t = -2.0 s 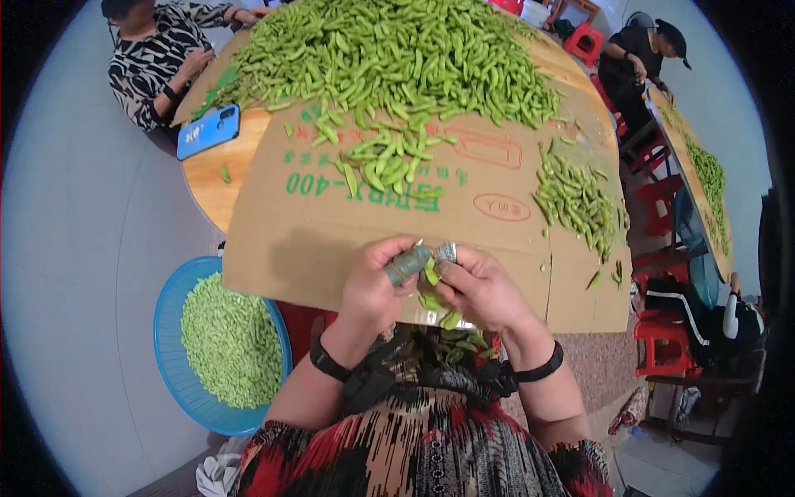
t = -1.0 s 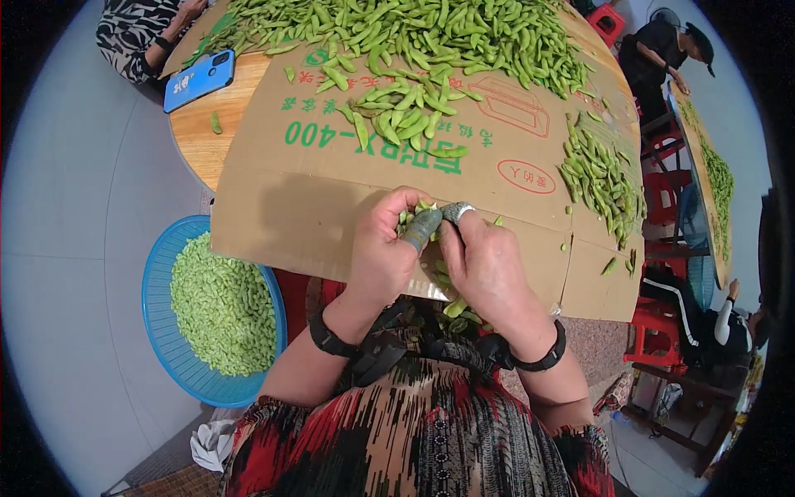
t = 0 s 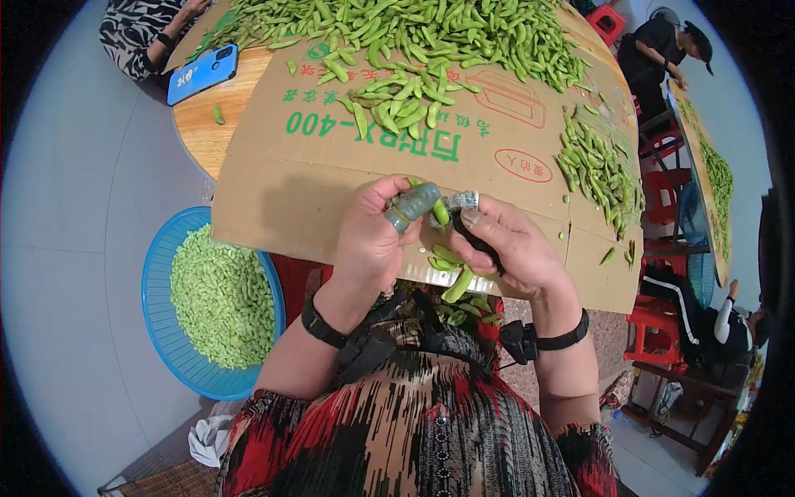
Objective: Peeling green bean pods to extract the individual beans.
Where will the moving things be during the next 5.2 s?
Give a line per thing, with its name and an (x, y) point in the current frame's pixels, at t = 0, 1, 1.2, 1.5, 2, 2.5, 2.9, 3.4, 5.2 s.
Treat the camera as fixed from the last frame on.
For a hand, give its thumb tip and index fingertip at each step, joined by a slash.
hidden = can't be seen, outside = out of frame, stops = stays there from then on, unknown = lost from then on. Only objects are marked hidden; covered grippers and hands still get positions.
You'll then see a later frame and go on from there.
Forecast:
green bean pod: (436, 207) (437, 185) (453, 188) (461, 222) (463, 227) (456, 226) (452, 221) (462, 225) hidden
handful of shelled beans: hidden (416, 200) (422, 204) (432, 211) (418, 202) (425, 219) (423, 218) (420, 216) hidden
left hand: (425, 197)/(427, 195) (442, 198)/(448, 178) (443, 203)/(453, 174) (449, 212)/(458, 163) (444, 218)/(451, 209) (433, 223)/(440, 200) (427, 222)/(440, 195) (447, 223)/(454, 209) (197, 275)/(194, 250)
right hand: (466, 215)/(453, 229) (462, 200)/(469, 217) (468, 195)/(471, 217) (466, 194)/(459, 197) (476, 195)/(467, 192) (460, 195)/(461, 207) (456, 193)/(458, 203) (463, 188)/(469, 203) (449, 250)/(448, 238)

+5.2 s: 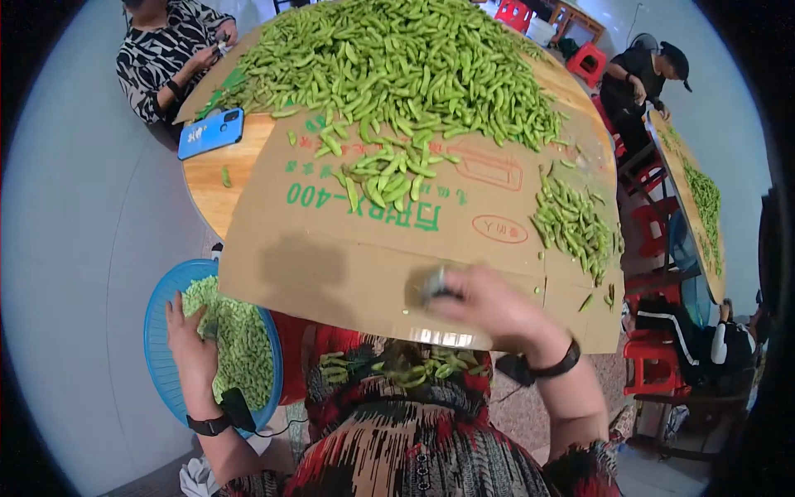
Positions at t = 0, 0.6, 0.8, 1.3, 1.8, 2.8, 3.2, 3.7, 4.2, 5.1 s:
bunch of green bean pods: (389, 171) (413, 193) (430, 220) (419, 202) stops
green bean pod: hidden hidden hidden (349, 188) (440, 303) hidden hidden hidden hidden hidden
left hand: (205, 321)/(203, 298) (397, 185)/(386, 150) (385, 180)/(384, 145) (353, 180)/(354, 175) (438, 306)/(444, 290) (404, 280)/(403, 272) (401, 285)/(400, 276) (397, 292)/(396, 280) (405, 313)/(408, 299) (420, 339)/(426, 328)
right hand: (432, 310)/(431, 299) (440, 167)/(446, 160) (464, 198)/(467, 183) (492, 284)/(488, 279) (453, 310)/(444, 314) (424, 239)/(443, 237) (442, 241)/(446, 247) (531, 237)/(525, 245) (387, 241)/(408, 237) (387, 254)/(397, 243)

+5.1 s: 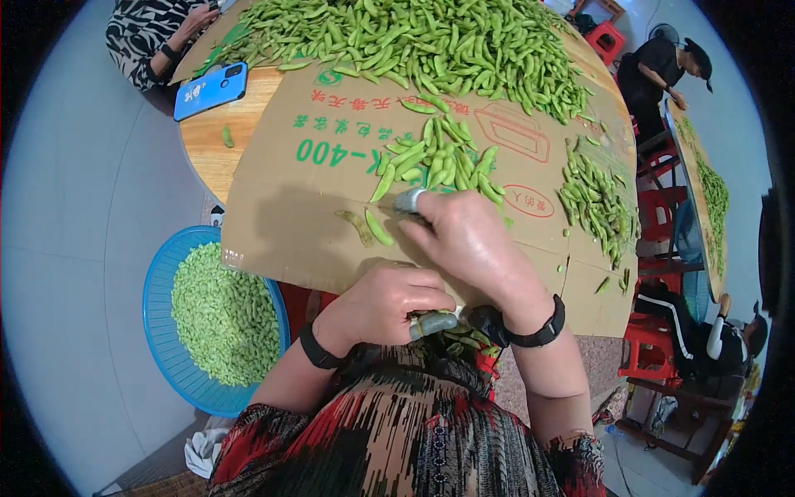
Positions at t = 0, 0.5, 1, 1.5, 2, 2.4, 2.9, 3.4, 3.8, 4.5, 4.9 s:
brownish bean pod: (356, 225) (390, 181) hidden hidden hidden hidden hidden hidden hidden hidden hidden
green bean pod: hidden hidden hidden hidden hidden (383, 235) (461, 255) (458, 251) (461, 277) (460, 271) (452, 336)
left hand: (442, 320)/(449, 309) (443, 324)/(449, 313) (438, 241)/(448, 236) (444, 251)/(454, 246) (439, 262)/(453, 246) (370, 235)/(389, 212) (447, 265)/(467, 240) (450, 246)/(458, 240) (451, 256)/(463, 249) (458, 271)/(476, 234) (429, 275)/(435, 259)
right hand: (410, 226)/(420, 213) (431, 197)/(439, 191) (491, 262)/(479, 277) (462, 262)/(445, 270) (468, 265)/(462, 283) (463, 261)/(473, 257) (473, 251)/(473, 258) (486, 259)/(470, 272) (477, 270)/(468, 286) (482, 263)/(473, 261) (467, 313)/(459, 311)

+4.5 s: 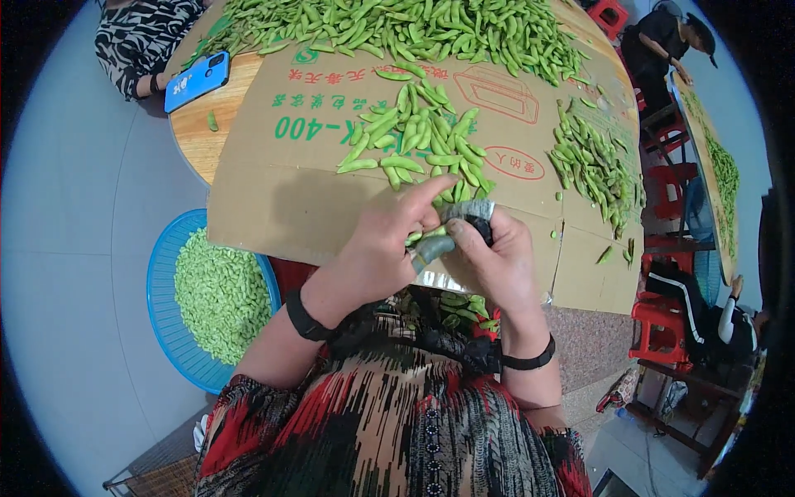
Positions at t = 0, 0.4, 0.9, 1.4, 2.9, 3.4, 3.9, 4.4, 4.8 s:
green bean pod: (435, 231) (426, 301) hidden hidden hidden hidden hidden hidden hidden
green bean pod: hidden (459, 199) (452, 191) (415, 224) (447, 232) (410, 253) hidden hidden hidden
green bean pod: hidden hidden hidden hidden hidden hidden hidden (492, 192) (465, 214)
left hand: (432, 231)/(448, 189) (401, 236)/(406, 219) (395, 210)/(405, 187) (403, 213)/(395, 209) (420, 236)/(439, 215) (411, 225)/(421, 207) (405, 218)/(410, 201) (442, 232)/(451, 223) (458, 231)/(472, 206)
right hand: (458, 222)/(450, 221) (442, 275)/(434, 273) (444, 206)/(460, 208) (429, 227)/(414, 240) (447, 235)/(447, 232) (414, 281)/(420, 273) (503, 218)/(518, 216) (514, 193)/(518, 181) (487, 219)/(474, 227)

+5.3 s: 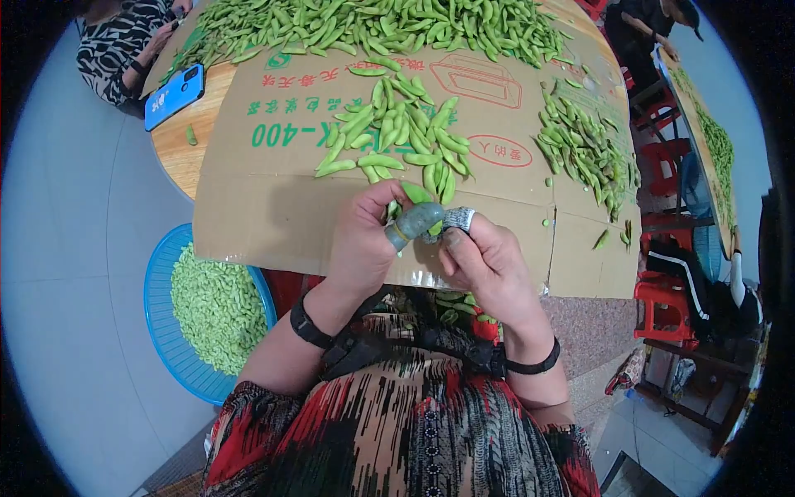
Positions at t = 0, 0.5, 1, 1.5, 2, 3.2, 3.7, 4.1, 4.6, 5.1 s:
green bean pod: (422, 203) (420, 208) (431, 203) (437, 217) (442, 243) hidden hidden hidden hidden hidden
green bean pod: hidden hidden hidden hidden (446, 187) (445, 204) (427, 236) (419, 218) (429, 235) (420, 373)
left hand: (425, 216)/(418, 208) (432, 231)/(427, 224) (436, 230)/(433, 215) (421, 224)/(443, 203) (419, 242)/(433, 213) (423, 217)/(440, 200) (424, 218)/(422, 219) (428, 234)/(426, 221) (423, 245)/(425, 208) (360, 201)/(361, 187)
right hand: (451, 234)/(436, 246) (443, 241)/(434, 251) (447, 235)/(439, 237) (453, 233)/(433, 227) (449, 221)/(443, 226) (465, 213)/(455, 208) (445, 240)/(428, 250) (437, 241)/(421, 241) (441, 232)/(436, 224) (433, 241)/(445, 225)

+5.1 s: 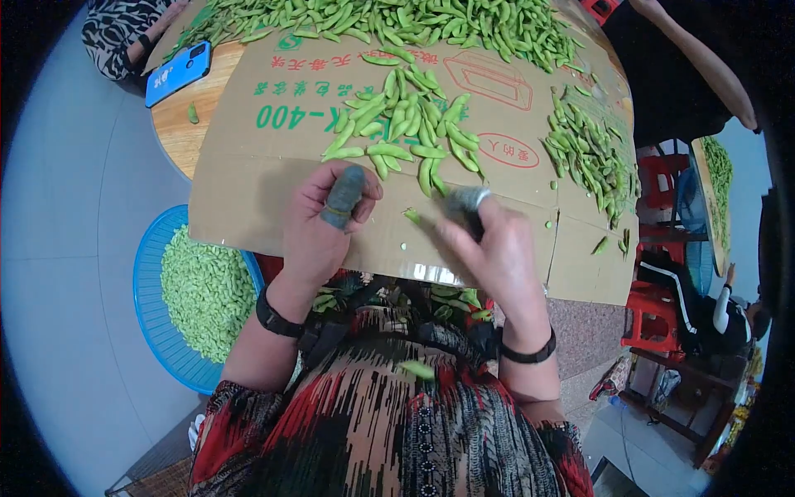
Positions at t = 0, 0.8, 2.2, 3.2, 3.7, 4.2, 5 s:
green bean pod: (439, 181) (423, 216) hidden hidden hidden hidden hidden
green bean pod: hidden hidden hidden (420, 211) (425, 221) (411, 209) (416, 261)
left hand: (368, 191)/(370, 177) (418, 207)/(431, 200) (416, 234)/(427, 220) (419, 217)/(425, 197) (420, 226)/(426, 214) (410, 225)/(423, 217) (406, 205)/(413, 192)
right hand: (437, 237)/(449, 221) (448, 229)/(419, 223) (440, 226)/(446, 219) (458, 222)/(433, 227) (443, 231)/(428, 240) (451, 187)/(453, 182) (447, 212)/(432, 227)

